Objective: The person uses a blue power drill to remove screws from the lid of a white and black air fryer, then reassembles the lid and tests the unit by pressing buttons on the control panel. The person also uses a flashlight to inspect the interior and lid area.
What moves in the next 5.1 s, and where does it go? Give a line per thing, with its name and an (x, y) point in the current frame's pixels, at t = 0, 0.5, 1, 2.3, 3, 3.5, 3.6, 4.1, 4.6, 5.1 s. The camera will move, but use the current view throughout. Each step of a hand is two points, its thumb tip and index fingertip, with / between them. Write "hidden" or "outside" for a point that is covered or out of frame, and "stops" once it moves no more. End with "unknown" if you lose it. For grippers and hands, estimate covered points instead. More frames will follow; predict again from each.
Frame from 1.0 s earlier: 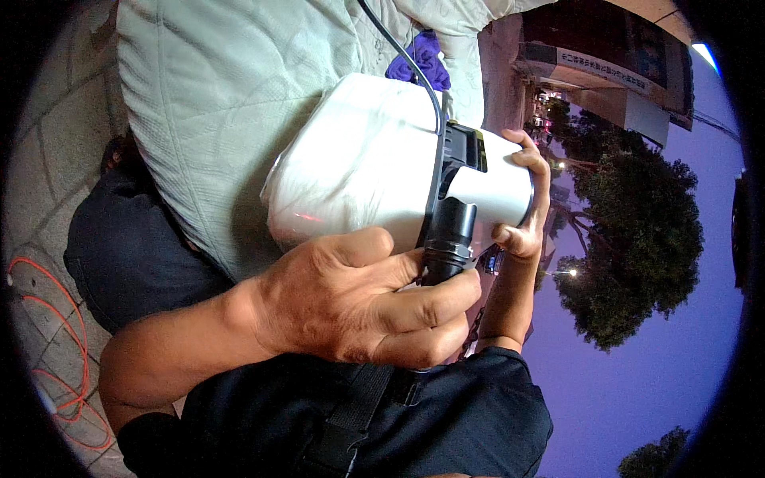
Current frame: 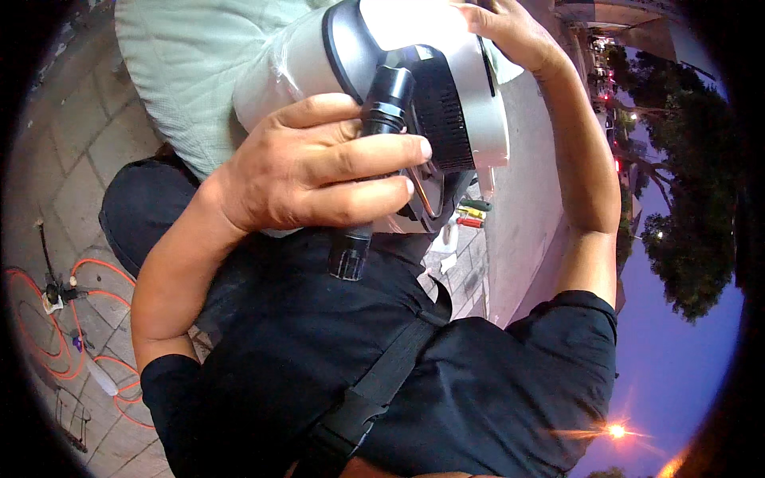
white and black air fryer: (382, 102) (380, 99) (380, 96) (386, 91) (377, 91) (369, 95) (368, 96) (366, 104) (375, 93) (387, 96)
black flashlight: (372, 167) (406, 165) (390, 158) (359, 166) (364, 168) (372, 162) (375, 162) (375, 162) (368, 161) (341, 166)
left hand: (376, 189)/(397, 190) (399, 182)/(424, 193) (382, 167)/(420, 179) (358, 181)/(397, 186) (364, 187)/(400, 187) (371, 181)/(409, 179) (372, 183)/(412, 182) (373, 184)/(408, 182) (370, 181)/(402, 173) (344, 181)/(376, 178)
right hand: (450, 15)/outside (465, 48)/outside (457, 38)/outside (421, 20)/outside (440, 33)/outside (395, 7)/outside (377, 20)/outside (364, 26)/outside (387, 7)/outside outside

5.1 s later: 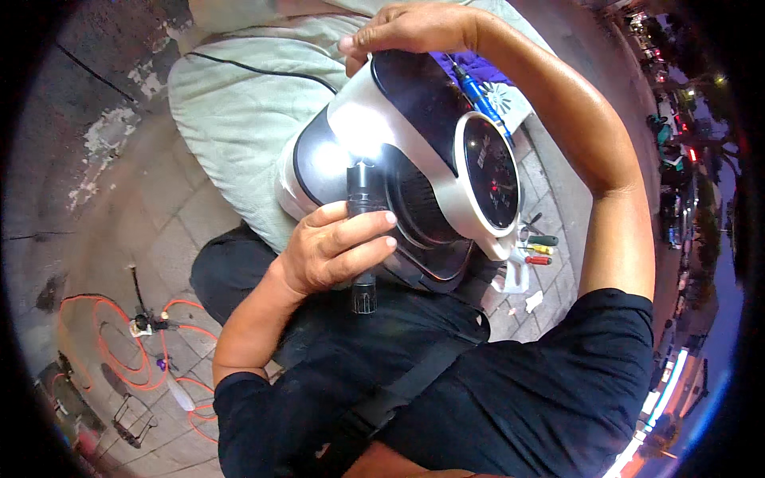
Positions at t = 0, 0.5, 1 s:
black flashlight: (365, 237) (348, 242) (328, 233)
left hand: (373, 246)/(390, 244) (362, 249)/(371, 247) (348, 240)/(352, 237)
right hand: (346, 50)/(360, 76) (329, 49)/(347, 78) (366, 25)/(364, 44)

